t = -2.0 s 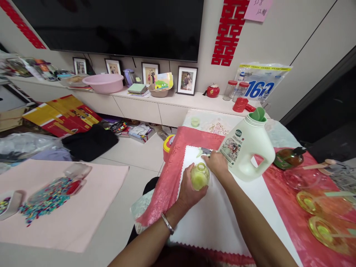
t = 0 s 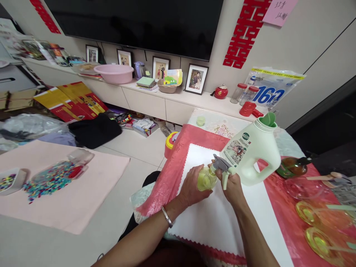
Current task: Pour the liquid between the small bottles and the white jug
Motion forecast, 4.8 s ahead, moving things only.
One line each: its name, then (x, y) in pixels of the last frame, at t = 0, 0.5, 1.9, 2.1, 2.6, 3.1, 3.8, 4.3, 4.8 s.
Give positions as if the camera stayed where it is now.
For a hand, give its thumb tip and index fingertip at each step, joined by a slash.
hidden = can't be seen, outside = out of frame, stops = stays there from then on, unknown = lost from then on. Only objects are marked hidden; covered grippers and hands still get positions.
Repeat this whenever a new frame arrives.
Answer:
grey and green spray head: (222, 166) (227, 161) (217, 172) (218, 173) (215, 172) (214, 171) stops
left hand: (210, 191)/(204, 166) (210, 192)/(203, 166) (201, 181)/(205, 169) (209, 176)/(212, 171) (214, 174)/(213, 169) (207, 172)/(212, 167) (212, 173)/(208, 172) (209, 175)/(205, 170) (209, 174)/(208, 173)
right hand: (214, 169)/(210, 164) (218, 167)/(215, 161) (213, 175)/(209, 168) stops

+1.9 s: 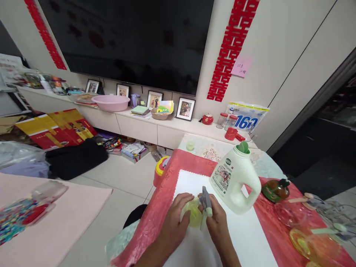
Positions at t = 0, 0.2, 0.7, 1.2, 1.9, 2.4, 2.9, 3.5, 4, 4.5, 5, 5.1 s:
grey and green spray head: (206, 201) (207, 202) (204, 201) (203, 200) (201, 199) (199, 199) (201, 198) stops
left hand: (190, 213)/(195, 198) (198, 206)/(201, 200) (203, 203)/(202, 198) (197, 202)/(201, 195) (201, 203)/(198, 201) (198, 205)/(195, 200) (199, 204)/(198, 202) (203, 208)/(197, 203) (199, 203)/(198, 203) (204, 209)/(198, 202) stops

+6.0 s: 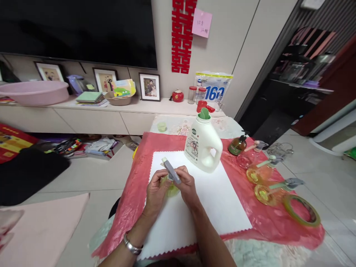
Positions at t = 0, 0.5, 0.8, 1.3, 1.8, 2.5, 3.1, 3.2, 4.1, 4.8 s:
small yellow-green bottle: (171, 187) (170, 186) (169, 185) (176, 187) (227, 189) (244, 184) stops
grey and green spray head: (171, 171) (170, 168) (169, 166) (179, 166) (236, 167) (253, 169) (257, 171) stops
left hand: (170, 178)/(168, 174) (166, 182)/(166, 174) (167, 186)/(164, 174) (173, 193)/(167, 175) (172, 194)/(173, 182) (171, 194)/(175, 186) (171, 194)/(175, 188) (172, 194)/(175, 188) (169, 191)/(174, 182) (161, 195)/(167, 173)
right hand: (173, 178)/(172, 173) (174, 174)/(171, 173) (173, 174)/(171, 170) (180, 173)/(184, 175) (239, 173)/(245, 179) (258, 172)/(263, 173) (246, 171)/(244, 169) (226, 179)/(221, 175) (185, 183)/(184, 184) (193, 194)/(198, 171)

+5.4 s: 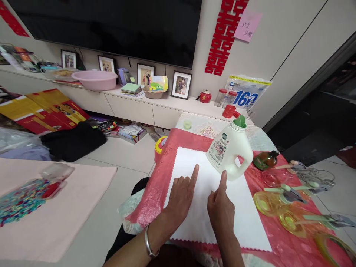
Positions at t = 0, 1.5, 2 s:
left hand: (188, 185)/(196, 167) (194, 176)/(206, 158) (185, 198)/(193, 180)
right hand: (214, 195)/(225, 173) (222, 182)/(233, 162) (240, 156)/(255, 150)

